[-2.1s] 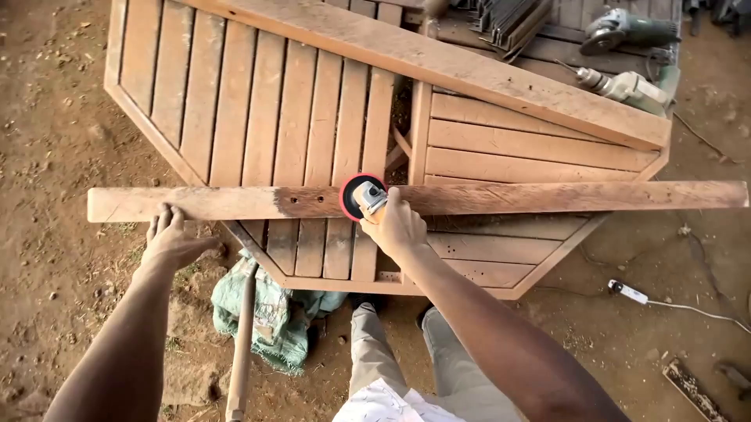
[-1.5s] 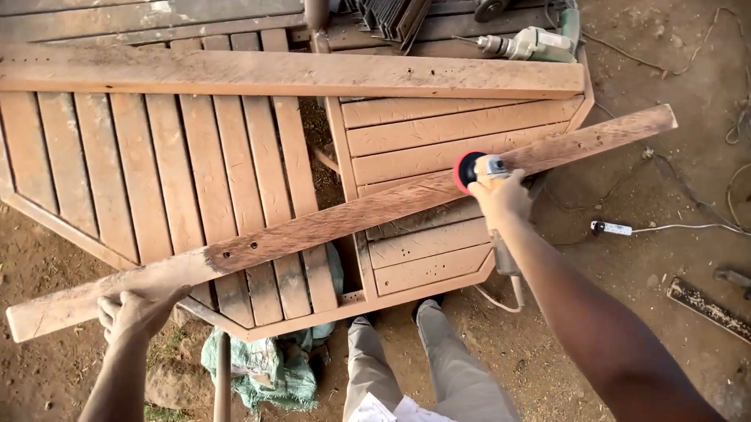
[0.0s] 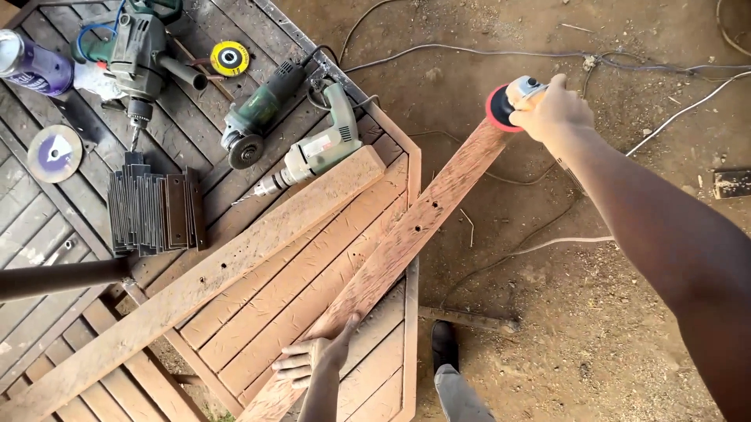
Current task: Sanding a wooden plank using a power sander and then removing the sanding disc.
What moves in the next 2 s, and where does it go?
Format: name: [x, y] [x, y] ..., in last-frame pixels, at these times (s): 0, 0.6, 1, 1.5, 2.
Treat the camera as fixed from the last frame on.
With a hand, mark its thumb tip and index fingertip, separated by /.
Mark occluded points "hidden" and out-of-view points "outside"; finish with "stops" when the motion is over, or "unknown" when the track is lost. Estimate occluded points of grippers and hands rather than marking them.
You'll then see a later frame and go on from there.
orange angle sander with red disc pad: [542, 122] [549, 126] [529, 169] [528, 165] [511, 181]
left hand: [359, 314]/[319, 343] [361, 313]/[328, 339] [360, 313]/[282, 353] stops
right hand: [517, 118]/[557, 89] [516, 122]/[560, 100] [496, 174]/[536, 142] [497, 172]/[533, 143] [481, 188]/[514, 158]

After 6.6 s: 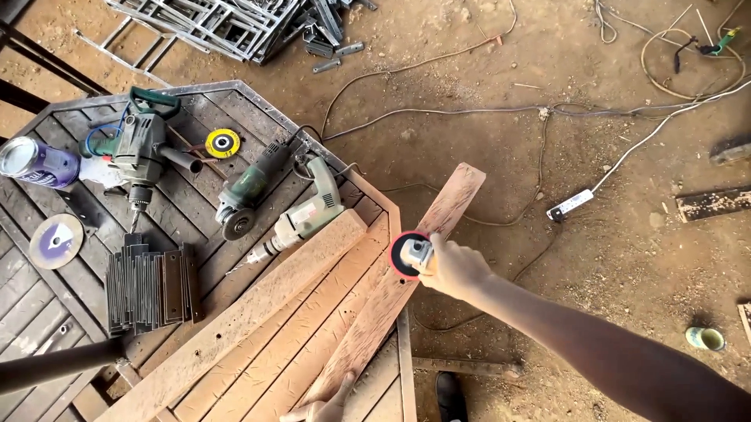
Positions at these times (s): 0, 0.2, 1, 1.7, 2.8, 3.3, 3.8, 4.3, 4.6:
orange angle sander with red disc pad: [439, 265] [473, 205] [527, 190] [517, 188] [452, 257] [476, 219] [418, 351] outside outside
long reddish wooden plank with drilled holes: [332, 377] [331, 380] [325, 390] [326, 387] [323, 395] [315, 412] outside outside outside
right hand: [423, 275]/[438, 241] [448, 214]/[476, 182] [494, 196]/[530, 176] [484, 193]/[521, 170] [432, 265]/[453, 235] [447, 227]/[481, 199] [384, 359]/[411, 318] outside outside

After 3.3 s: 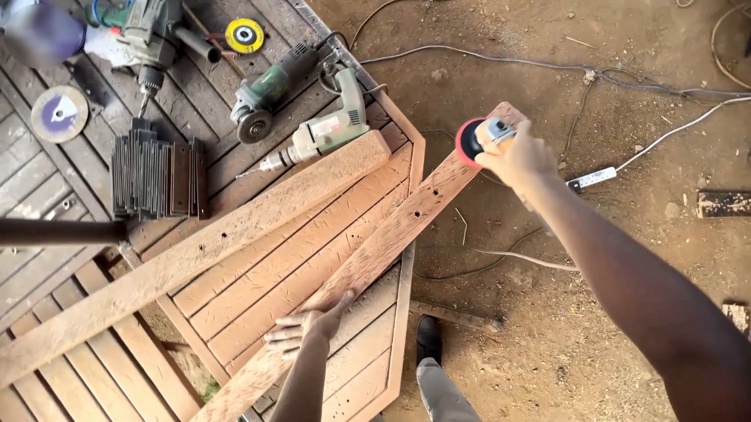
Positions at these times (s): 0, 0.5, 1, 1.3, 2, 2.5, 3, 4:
orange angle sander with red disc pad: [509, 156] [424, 275] [280, 397] outside [376, 309] outside [332, 369] [319, 385]
long reddish wooden plank with drilled holes: [311, 316] [245, 388] [249, 384] [235, 394] [247, 381] [255, 376] [236, 395] [217, 414]
left hand: [355, 291]/[273, 324] [303, 361]/[250, 361] outside outside outside outside outside outside
right hand: [477, 159]/[519, 136] [389, 277]/[422, 244] [256, 418]/[277, 372] outside/[227, 409] [340, 306]/[380, 276] outside/[241, 413] [298, 370]/[333, 340] [288, 388]/[323, 354]

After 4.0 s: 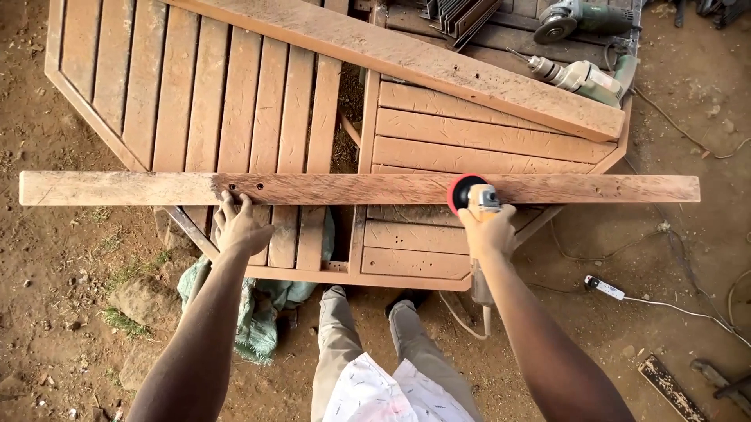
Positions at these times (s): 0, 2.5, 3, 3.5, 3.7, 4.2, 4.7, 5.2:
orange angle sander with red disc pad: [482, 230] [581, 218] [661, 215] [655, 213] [666, 216] [693, 218] [736, 224] [682, 204]
long reddish wooden plank with drilled holes: [361, 189] hidden hidden [506, 187] [500, 185] stops
right hand: [462, 213]/[501, 214] [566, 205]/[594, 211] [639, 204]/[668, 207] [634, 205]/[660, 203] [647, 208]/[672, 208] [675, 205]/[699, 211] [718, 203]/outside [663, 193]/[690, 192]

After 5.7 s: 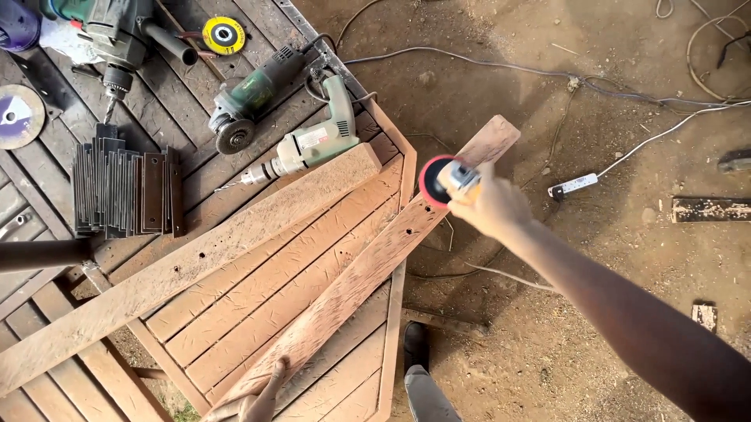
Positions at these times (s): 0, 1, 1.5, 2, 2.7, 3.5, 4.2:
orange angle sander with red disc pad: [479, 197] [556, 158] [429, 283] [488, 220] [496, 207] [392, 318] [286, 390]
long reddish wooden plank with drilled holes: [313, 328] [313, 328] [310, 332] [303, 343] [300, 347] outside [245, 389]
left hand: [284, 361]/[288, 357] [288, 352]/[285, 363] [280, 360]/[286, 361] [276, 367]/[286, 374] [282, 372]/[282, 378] outside outside
right hand: [453, 205]/[483, 175] [526, 152]/[565, 132] [407, 295]/[423, 262] [452, 219]/[493, 198] [462, 194]/[503, 175] [358, 319]/[392, 289] [263, 408]/[281, 368]

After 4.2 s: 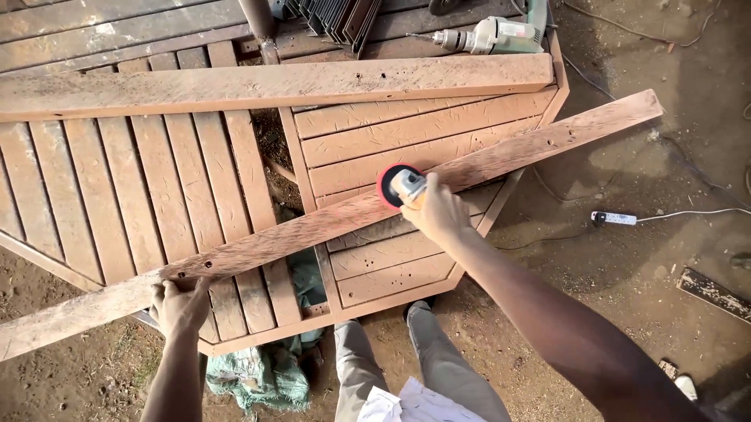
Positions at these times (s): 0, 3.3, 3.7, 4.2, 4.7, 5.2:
orange angle sander with red disc pad: [427, 204] [578, 278] [589, 293] [502, 295] [466, 285] [435, 280]
long reddish wooden plank with drilled holes: [334, 220] hidden hidden hidden [382, 221] [402, 207]
right hand: [403, 208]/[428, 186] [599, 241]/[565, 244] [682, 243]/[598, 237] [513, 267]/[496, 245] [457, 260]/[469, 238] [415, 250]/[432, 244]

